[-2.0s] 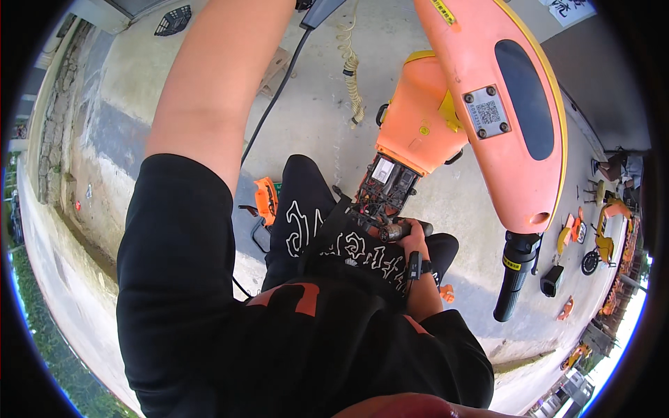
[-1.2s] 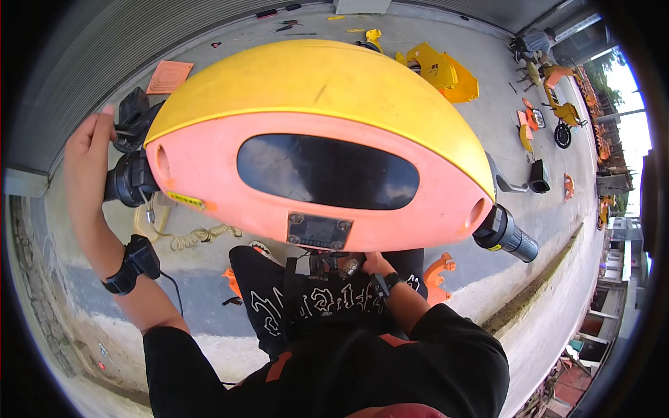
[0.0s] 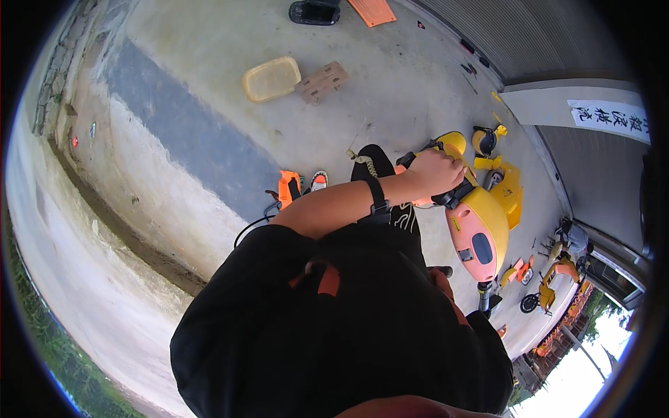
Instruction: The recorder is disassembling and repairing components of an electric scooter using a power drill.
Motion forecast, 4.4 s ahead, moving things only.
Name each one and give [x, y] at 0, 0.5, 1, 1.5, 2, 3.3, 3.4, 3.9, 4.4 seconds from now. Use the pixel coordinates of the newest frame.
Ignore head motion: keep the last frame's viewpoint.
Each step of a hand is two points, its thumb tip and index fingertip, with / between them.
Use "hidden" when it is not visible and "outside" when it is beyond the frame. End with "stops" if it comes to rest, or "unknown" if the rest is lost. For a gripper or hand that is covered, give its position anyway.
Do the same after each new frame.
blue cordless power drill: [441, 273] [402, 234] [367, 225] [333, 216] [272, 173] [300, 219] [310, 209] [317, 179] [317, 184]
small wooden stool: [321, 82] [321, 82] [321, 82] [321, 82] hidden hidden hidden [316, 97] [312, 101]
left hand: [462, 173]/[451, 172] [466, 184]/[460, 175] [486, 197]/[484, 187] [488, 85]/[478, 83] [375, 39]/[371, 38] [337, 155]/[334, 151] [330, 151]/[330, 147] [315, 86]/[316, 86] [309, 90]/[308, 92]
right hand: [431, 271]/[427, 274] [395, 239]/[391, 241] [374, 212]/[371, 213] [334, 207]/[327, 211] [276, 163]/[266, 165] [312, 224]/[308, 221] [320, 211]/[318, 208] [322, 182]/[320, 179] [321, 188]/[320, 184]

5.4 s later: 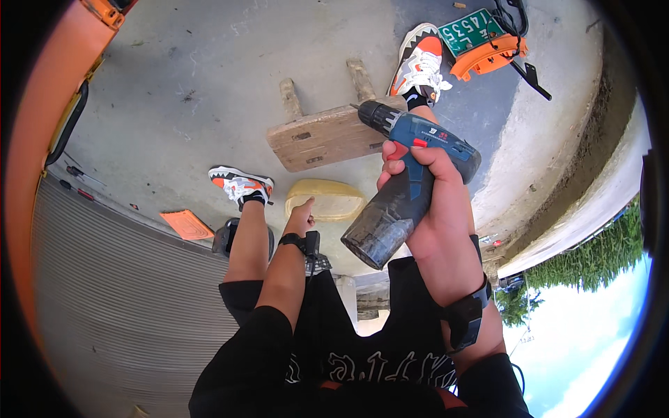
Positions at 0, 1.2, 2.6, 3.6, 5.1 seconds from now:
blue cordless power drill: [413, 172] [435, 150] [484, 101] [469, 55] [298, 118]
small wooden stool: [332, 134] [332, 134] [332, 134] [322, 148] hidden
pale yellow foam seat cushion: [325, 200] [323, 206] [357, 155] [337, 192] hidden
left hand: [312, 196]/[311, 204] [341, 253]/[334, 249] [332, 166]/[327, 114] [327, 205]/[326, 169] [248, 187]/[238, 146]
right hand: [418, 146]/[402, 140] [445, 133]/[426, 125] [504, 89]/[474, 75] [467, 9]/[440, 10] [267, 62]/[272, 52]

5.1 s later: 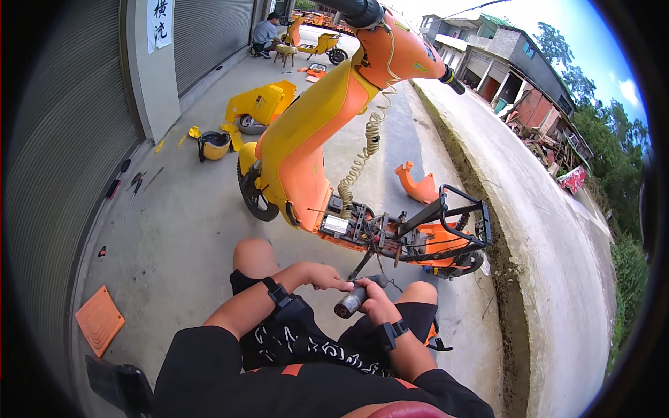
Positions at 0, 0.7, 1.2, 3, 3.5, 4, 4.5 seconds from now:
blue cordless power drill: [359, 296] [338, 264] [334, 258] [334, 255] [335, 242] [346, 257] [374, 229]
left hand: [349, 288]/[335, 291] [349, 261]/[343, 268] [345, 253]/[339, 260] [345, 250]/[338, 257] [346, 237]/[342, 246] [354, 262]/[345, 271] [320, 205]/[325, 204]
right hand: [357, 280]/[354, 282] [466, 203]/[479, 166] [495, 206]/[501, 209] [553, 257]/[550, 257] [372, 235]/[373, 232] [347, 243]/[339, 244] [376, 224]/[361, 216]

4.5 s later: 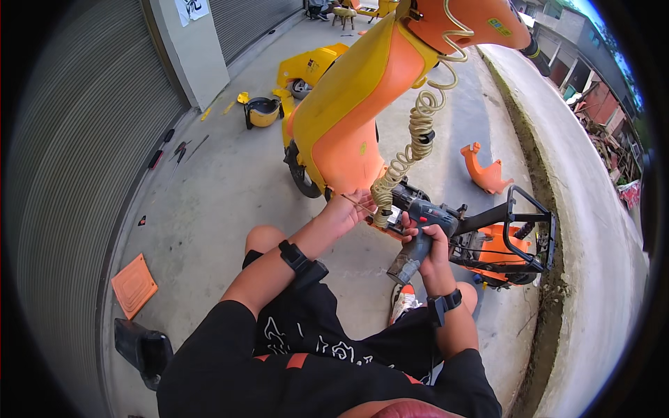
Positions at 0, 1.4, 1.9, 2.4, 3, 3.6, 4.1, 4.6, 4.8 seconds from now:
blue cordless power drill: [421, 234] [415, 239] [414, 243] [414, 242] [416, 242] [397, 229] [402, 221] [389, 217] [388, 213]
left hand: [362, 194]/[369, 192] [363, 181]/[372, 187] [365, 180]/[370, 188] [367, 177]/[372, 188] [364, 179]/[369, 182] [375, 193]/[382, 192] [372, 211]/[378, 206] stops
right hand: [425, 230]/[409, 214] [420, 245]/[403, 222] [422, 244]/[407, 217] [422, 246]/[406, 218] [424, 238]/[402, 218] [400, 221]/[394, 219] [396, 220]/[392, 214] [385, 218]/[381, 210] [382, 215]/[379, 211]

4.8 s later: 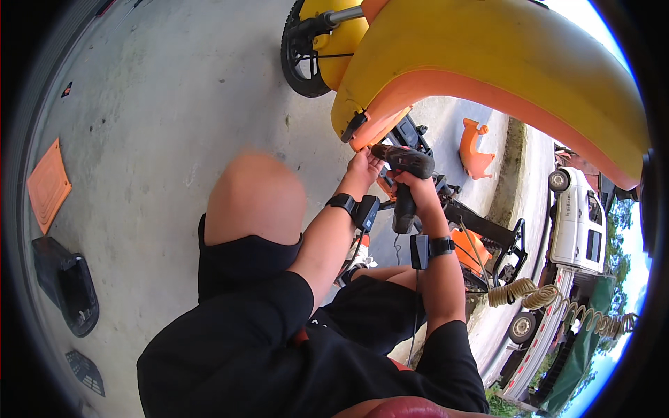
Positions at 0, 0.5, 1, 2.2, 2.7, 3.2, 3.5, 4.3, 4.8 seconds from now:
blue cordless power drill: [407, 178] [398, 185] [391, 188] [388, 197] [389, 178] [385, 182] [376, 179] [384, 185] [386, 221]
left hand: [364, 148]/[373, 145] [361, 147]/[369, 145] [356, 144]/[365, 143] [409, 144]/[411, 145] [420, 145]/[425, 148] [413, 138]/[418, 141] [403, 131]/[409, 134] [399, 128]/[406, 133] [387, 155]/[387, 159]
right hand: [399, 177]/[395, 167] [386, 174]/[386, 167] [377, 170]/[376, 168] [384, 157]/[378, 158] [384, 149]/[381, 151] [381, 151]/[376, 153] [376, 149]/[372, 150] [383, 155]/[378, 156] [391, 209]/[385, 206]

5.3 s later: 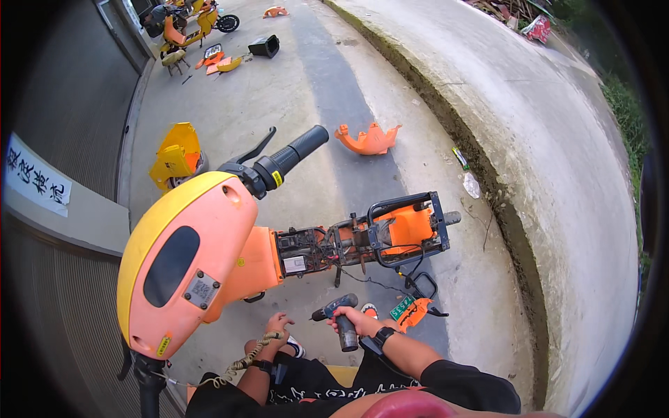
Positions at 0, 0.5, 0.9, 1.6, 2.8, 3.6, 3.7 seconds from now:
blue cordless power drill: [342, 319] [393, 309] [386, 354] [298, 368] [183, 331] [146, 233] [143, 231]
left hand: [282, 325]/[289, 321] outside/[234, 413] outside [149, 385]/[144, 377] [106, 284]/[108, 284] [121, 210]/[125, 209] [126, 210]/[130, 210]
right hand: [335, 314]/[332, 317] [397, 321]/[402, 311] [362, 377]/[369, 368] [302, 381]/[311, 379] [175, 339]/[180, 345] [139, 236]/[155, 228] [137, 235]/[153, 226]

